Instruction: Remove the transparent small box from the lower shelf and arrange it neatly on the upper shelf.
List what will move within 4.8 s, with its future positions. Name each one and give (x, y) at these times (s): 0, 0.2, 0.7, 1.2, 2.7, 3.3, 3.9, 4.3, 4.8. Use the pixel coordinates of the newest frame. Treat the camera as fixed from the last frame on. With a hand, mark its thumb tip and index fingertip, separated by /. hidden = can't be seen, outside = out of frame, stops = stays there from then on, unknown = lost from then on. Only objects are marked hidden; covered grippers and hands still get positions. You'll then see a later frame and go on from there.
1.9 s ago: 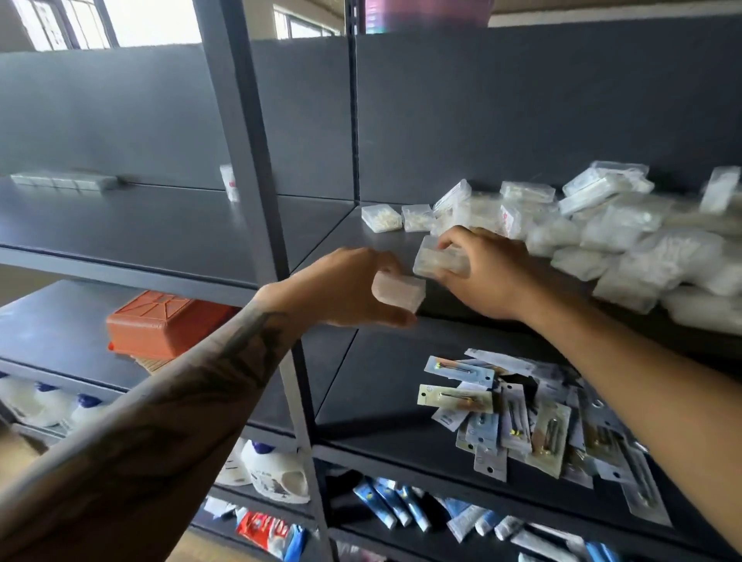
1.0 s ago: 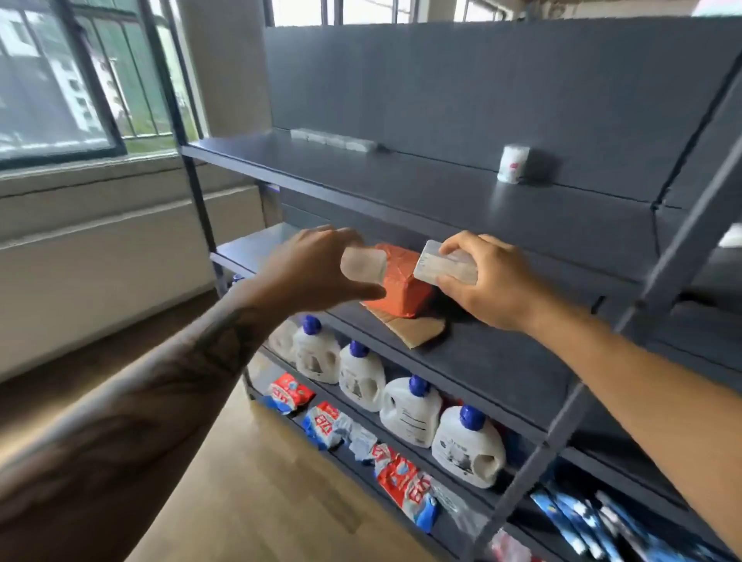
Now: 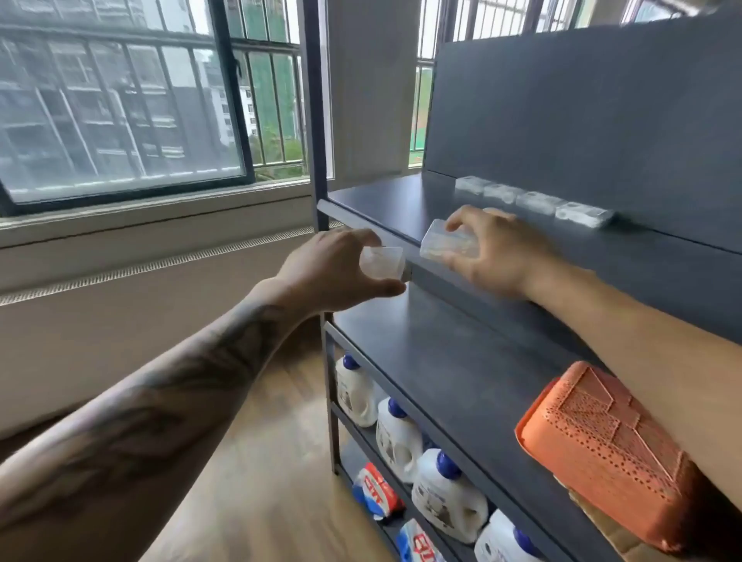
small transparent plastic box: (450, 242) (485, 233) (561, 235) (567, 227) (606, 229) (614, 231) (629, 223) stops
small transparent plastic box: (381, 263) (416, 227) (484, 214) (516, 206) (505, 192) (505, 192) (505, 192) (505, 192) (513, 205)
left hand: (406, 286)/(383, 247) (435, 248)/(418, 214) (491, 228)/(490, 209) (524, 216)/(525, 196) (539, 217)/(560, 202) (540, 234)/(563, 225) (539, 231)/(549, 232) (522, 209)/(533, 189) (516, 224)/(537, 207)
right hand: (440, 254)/(448, 229) (475, 241)/(483, 221) (544, 236)/(558, 224) (554, 225)/(564, 215) (584, 238)/(597, 209) (575, 233)/(602, 222) (580, 231)/(619, 217) (565, 230)/(582, 220) (544, 233)/(555, 213)

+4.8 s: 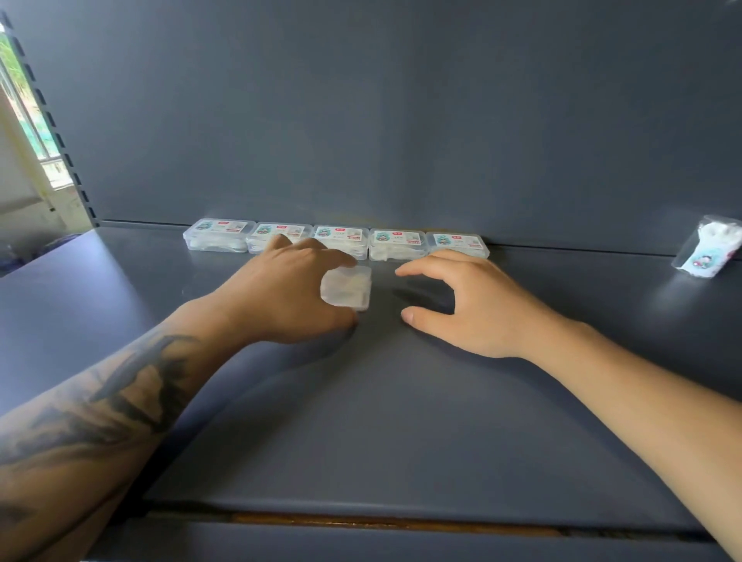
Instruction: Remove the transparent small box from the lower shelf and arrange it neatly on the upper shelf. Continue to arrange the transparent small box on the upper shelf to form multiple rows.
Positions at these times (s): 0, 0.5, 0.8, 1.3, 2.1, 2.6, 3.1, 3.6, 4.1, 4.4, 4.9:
small transparent plastic box: (343, 287) (384, 293) (399, 284) (426, 305) (517, 255) (511, 252) stops
left hand: (361, 315)/(360, 264) (388, 294)/(382, 269) (368, 275)/(374, 258) (402, 298)/(393, 281) (408, 323)/(400, 287) (409, 323)/(400, 287) (460, 370)/(436, 331) outside unknown
right hand: (404, 312)/(394, 270) (401, 308)/(402, 295) (415, 269)/(411, 265) (432, 322)/(419, 288) (516, 265)/(512, 241) (502, 266)/(511, 232) (528, 336)/(527, 297) outside unknown

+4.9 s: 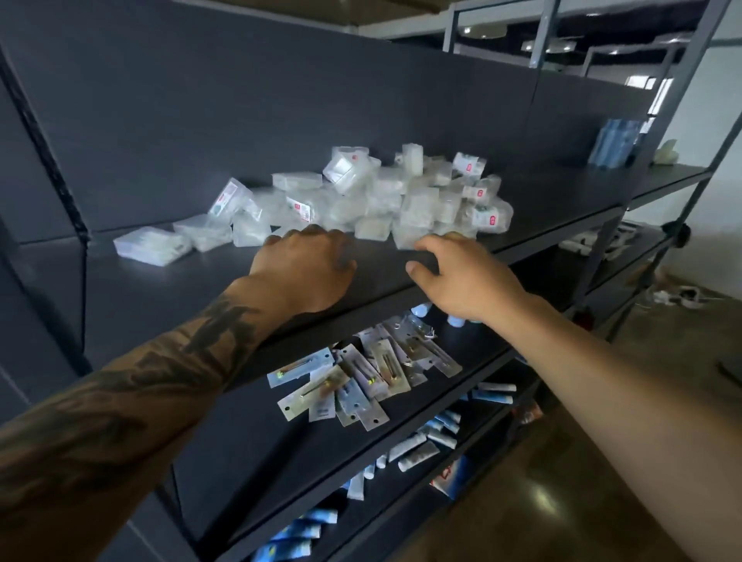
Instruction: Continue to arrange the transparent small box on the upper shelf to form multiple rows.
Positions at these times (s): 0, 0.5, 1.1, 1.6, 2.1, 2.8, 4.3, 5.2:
small transparent plastic box: (298, 239) (298, 239) (329, 254) (221, 340) hidden hidden hidden hidden
small transparent plastic box: (419, 209) (419, 209) (414, 215) (321, 292) hidden hidden hidden hidden
left hand: (351, 258)/(344, 249) (321, 245)/(314, 230) (366, 260)/(348, 236) (268, 378)/(248, 326) unknown
right hand: (409, 260)/(415, 242) (416, 216)/(420, 195) (411, 232)/(410, 199) (314, 325)/(307, 270) unknown

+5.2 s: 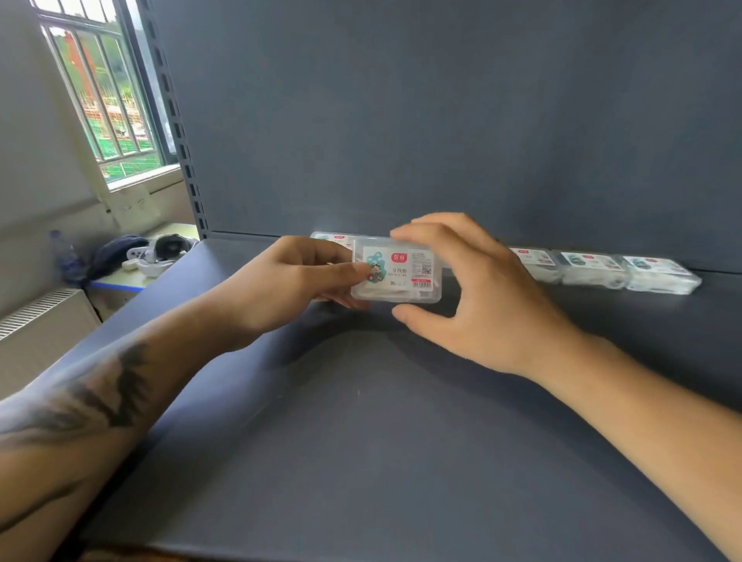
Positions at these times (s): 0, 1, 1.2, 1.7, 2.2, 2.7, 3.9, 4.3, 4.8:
small transparent plastic box: (397, 270) (336, 231) stops
small transparent plastic box: hidden (476, 324) (476, 324) (476, 324) (515, 323) (437, 313) (426, 294) (434, 286) (427, 298)
left hand: (364, 275)/(370, 283) (361, 346)/(332, 281) (358, 347)/(334, 282) (361, 348)/(334, 287) (398, 314)/(388, 277) (396, 339)/(394, 287) (390, 296)/(383, 282) (410, 325)/(404, 309) (405, 314)/(380, 289)
right hand: (401, 312)/(396, 241) (342, 245)/(348, 220) (337, 241)/(341, 222) (368, 224)/(371, 216) (474, 320)/(497, 297) (438, 336)/(423, 295) (448, 305)/(442, 276) (444, 269)/(445, 253) (431, 310)/(448, 264)

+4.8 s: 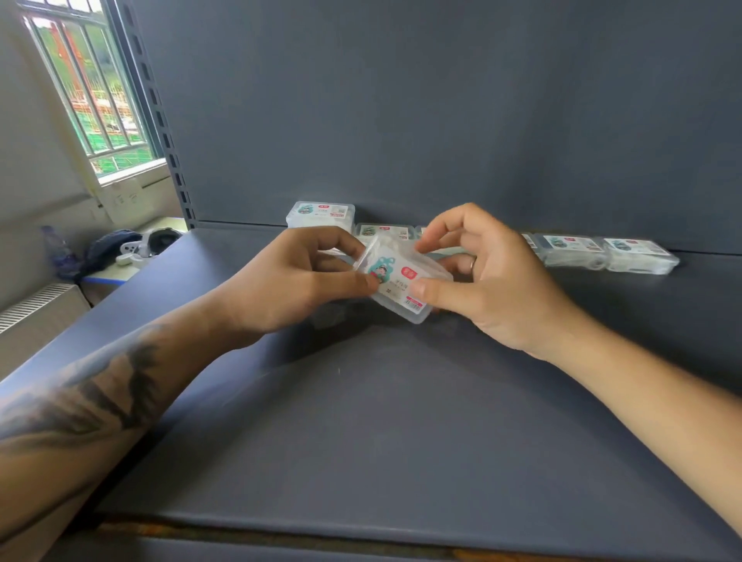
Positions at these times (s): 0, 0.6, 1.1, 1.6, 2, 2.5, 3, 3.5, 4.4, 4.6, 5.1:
small transparent plastic box: (402, 277) (408, 263) (385, 224) (378, 222) (384, 225) (384, 225) hidden hidden hidden hidden hidden
left hand: (384, 295)/(361, 272) (393, 325)/(376, 275) (384, 327)/(370, 282) (385, 327)/(371, 282) (382, 329)/(369, 284) outside unknown
right hand: (409, 291)/(425, 246) (407, 297)/(409, 242) (382, 247)/(392, 220) (371, 235)/(384, 210) (392, 254)/(410, 215) outside unknown

